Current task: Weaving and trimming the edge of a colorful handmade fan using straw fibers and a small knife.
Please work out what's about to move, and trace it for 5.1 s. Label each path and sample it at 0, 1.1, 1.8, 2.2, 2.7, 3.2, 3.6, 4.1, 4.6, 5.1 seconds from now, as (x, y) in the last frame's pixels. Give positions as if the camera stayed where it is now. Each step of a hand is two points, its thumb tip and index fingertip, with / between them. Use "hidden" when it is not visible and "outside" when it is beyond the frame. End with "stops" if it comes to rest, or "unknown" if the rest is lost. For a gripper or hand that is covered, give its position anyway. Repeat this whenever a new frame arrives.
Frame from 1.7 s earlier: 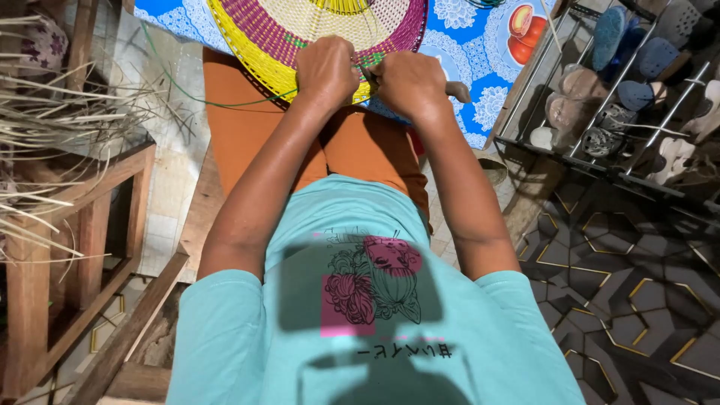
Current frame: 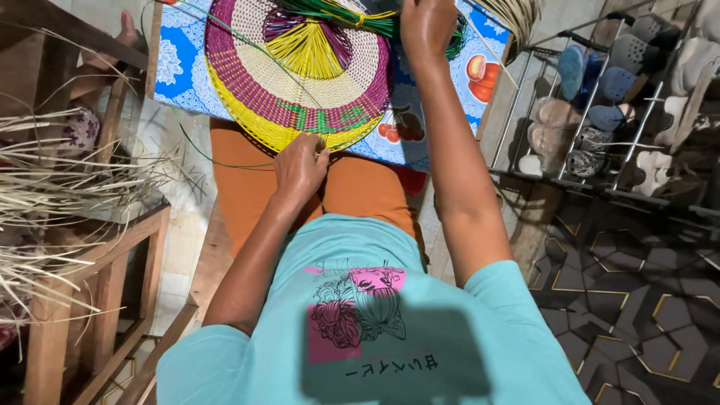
colorful woven straw fan: (299, 62) (304, 60) (307, 61) (312, 96) (304, 114) (304, 113) (304, 111) (306, 110) (300, 110) (311, 107)
small knife: hidden hidden (490, 121) (377, 146) (413, 96) (409, 95) (410, 92) (406, 94) (378, 104) (376, 102)
left hand: (326, 150)/(319, 151) (338, 137)/(338, 142) (340, 150)/(332, 165) (364, 152)/(350, 176) (332, 122)/(342, 121) (338, 125)/(351, 119) (338, 126)/(349, 120) (337, 125)/(344, 122) (344, 132)/(333, 122) (310, 133)/(306, 138)
right hand: outside (371, 93)/(359, 79) (488, 130)/(482, 115) (364, 149)/(378, 158) (392, 97)/(411, 106) (394, 97)/(407, 102) (392, 100)/(412, 98) (386, 103)/(401, 101) (368, 114)/(377, 97) (371, 106)/(366, 88)

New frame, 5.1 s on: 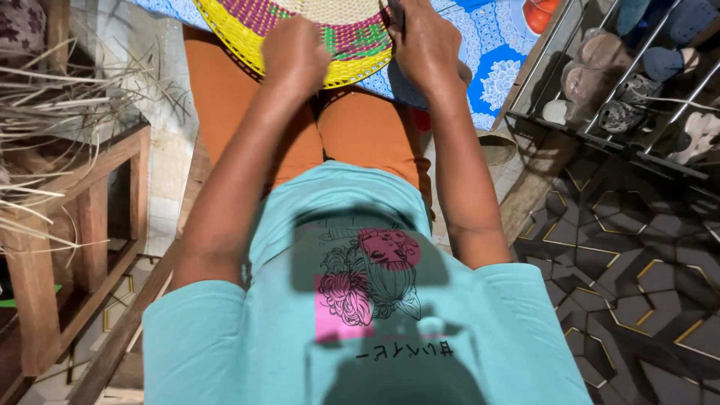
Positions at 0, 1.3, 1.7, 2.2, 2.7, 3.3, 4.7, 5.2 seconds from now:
colorful woven straw fan: (315, 16) (327, 18) (329, 18) (333, 17) (323, 11) outside outside (310, 0)
small knife: (401, 18) (424, 23) (426, 23) (400, 36) (400, 31) (397, 27) (412, 26) (409, 26)
long green straw strand: hidden hidden hidden hidden hidden (342, 47) (360, 4) (277, 63)
left hand: (312, 52)/(306, 58) (331, 53)/(321, 51) (331, 55)/(321, 48) (332, 58)/(320, 43) (296, 41)/(292, 43) (289, 49)/(289, 60) (342, 43)/(336, 47) (190, 45)/(173, 50)
right hand: (394, 22)/outside (403, 29)/(426, 39) (408, 29)/(431, 37) (366, 39)/(393, 35) (379, 37)/(386, 30) (366, 36)/(384, 19) (386, 46)/(409, 13) (385, 45)/(407, 11)

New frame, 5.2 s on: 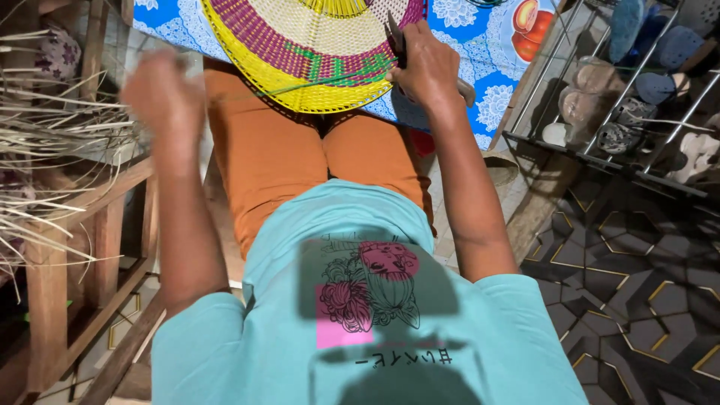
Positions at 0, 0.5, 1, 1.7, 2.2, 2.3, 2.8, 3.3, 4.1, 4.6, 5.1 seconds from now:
colorful woven straw fan: (317, 34) (318, 26) (319, 33) (321, 42) (323, 44) (321, 46) (319, 35) (323, 40) (327, 41) (325, 45) (332, 41)
small knife: (407, 55) (413, 52) (414, 55) (414, 54) (412, 49) (410, 50) (413, 51) (414, 48) (450, 69) (431, 89) (414, 91)
long green straw strand: (287, 89) (367, 50) (349, 62) (245, 100) (307, 83) (298, 89) (344, 61) (321, 61) (322, 60) (321, 61) (257, 102)
left hand: (209, 74)/(194, 77) (330, 72)/(330, 77) (342, 84)/(319, 80) (322, 94)/(299, 89) (280, 84)/(273, 89) (272, 88)/(264, 97) (344, 76)/(325, 80) (304, 77)/(299, 79) (306, 80)/(300, 81) (308, 80)/(301, 82) (319, 85)/(316, 77)
right hand: (386, 72)/(405, 42) (387, 70)/(411, 50) (385, 70)/(413, 57) (384, 60)/(417, 59) (395, 52)/(410, 54) (395, 53)/(409, 54) (395, 53)/(412, 56) (399, 48)/(411, 50) (443, 61)/(436, 59) (415, 80)/(400, 56) (401, 88)/(380, 79)

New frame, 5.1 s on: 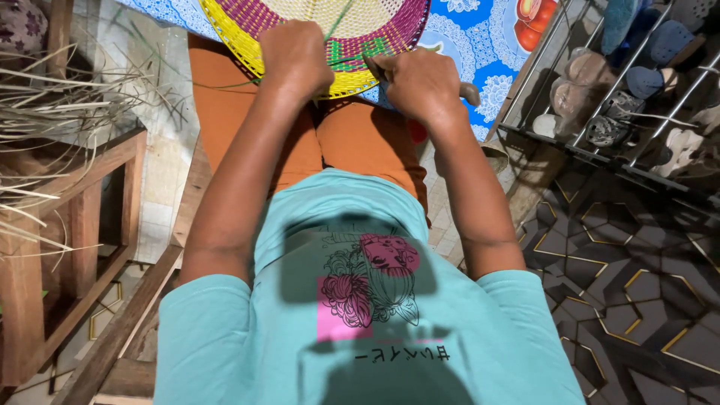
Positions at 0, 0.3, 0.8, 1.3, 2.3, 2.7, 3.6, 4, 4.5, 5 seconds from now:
small knife: (414, 79) (417, 74) (415, 72) (416, 68) (465, 22) (451, 19) (442, 20) (437, 22) (412, 36) (405, 49)
long green straw strand: (248, 85) (242, 83) (242, 87) (229, 94) (229, 105) (229, 109) stops
left hand: (314, 70)/(310, 61) (343, 60)/(339, 54) (349, 58)/(342, 57) (339, 34)/(329, 37) (360, 80)/(342, 92) (356, 63)/(376, 55) (356, 67)/(370, 61) (356, 64)/(360, 65) (351, 60)/(346, 73) (335, 81)/(325, 83)
right hand: (401, 76)/(378, 66) (406, 78)/(386, 81) (401, 75)/(395, 86) (392, 70)/(382, 52) (426, 34)/(453, 44) (423, 25)/(455, 34) (414, 33)/(438, 35) (410, 36)/(434, 31) (396, 39)/(413, 43) (358, 64)/(409, 31)

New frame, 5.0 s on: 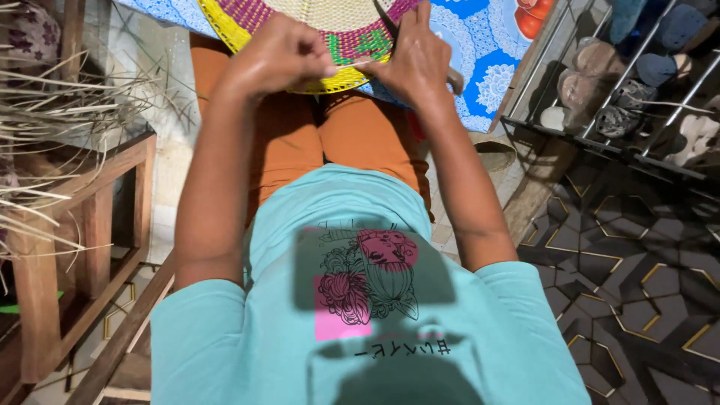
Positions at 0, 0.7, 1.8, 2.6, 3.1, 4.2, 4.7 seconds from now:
small knife: (403, 39) (425, 30) (394, 40) (394, 43) (406, 31) stops
long green straw strand: (227, 105) (225, 108) (223, 108) (216, 102) (215, 102) (361, 28) (285, 70)
left hand: (333, 72)/(322, 74) (347, 67)/(334, 62) (350, 72)/(329, 43) (320, 62)/(324, 70) (292, 68)/(288, 73) (334, 58)/(339, 57) (187, 56)/(168, 51)
right hand: (355, 55)/(406, 21) (397, 38)/(414, 35) (377, 44)/(380, 33) (377, 45)/(384, 34) (393, 51)/(400, 19) (387, 53)/(395, 14) (388, 50)/(396, 5)

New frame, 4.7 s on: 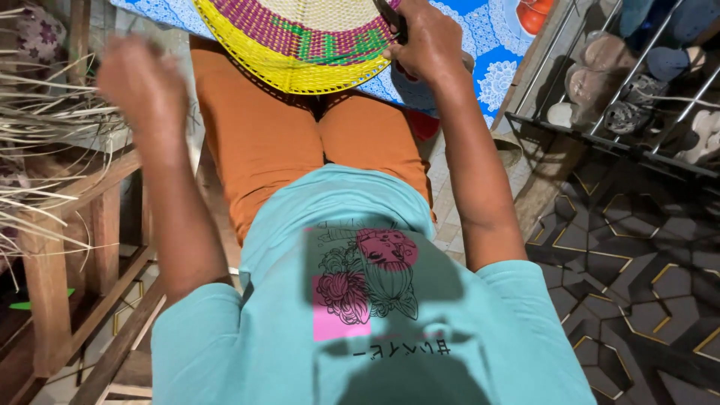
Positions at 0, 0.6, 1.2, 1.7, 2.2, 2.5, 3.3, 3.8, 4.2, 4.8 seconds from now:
small knife: (403, 29) (403, 30) (402, 29) (399, 26) (403, 25) (399, 28) (404, 29) (410, 35) (443, 26) (443, 46)
long green straw strand: (281, 70) (355, 20) (298, 67) (330, 55) (287, 71) (312, 42) (287, 44) (281, 42) stops
left hand: (182, 59)/(163, 53) (330, 63)/(335, 52) (250, 73)/(251, 65) (332, 61)/(308, 58) (254, 69)/(250, 82) (316, 71)/(292, 73) (283, 62)/(269, 70) (261, 64)/(254, 65) stops
right hand: (384, 47)/(391, 2) (382, 48)/(399, 26) (383, 47)/(394, 15) (377, 40)/(401, 27) (386, 33)/(402, 31) (377, 37)/(400, 32) (388, 31)/(404, 35) (397, 30)/(406, 32) (432, 20)/(427, 27) (430, 36)/(425, 45)

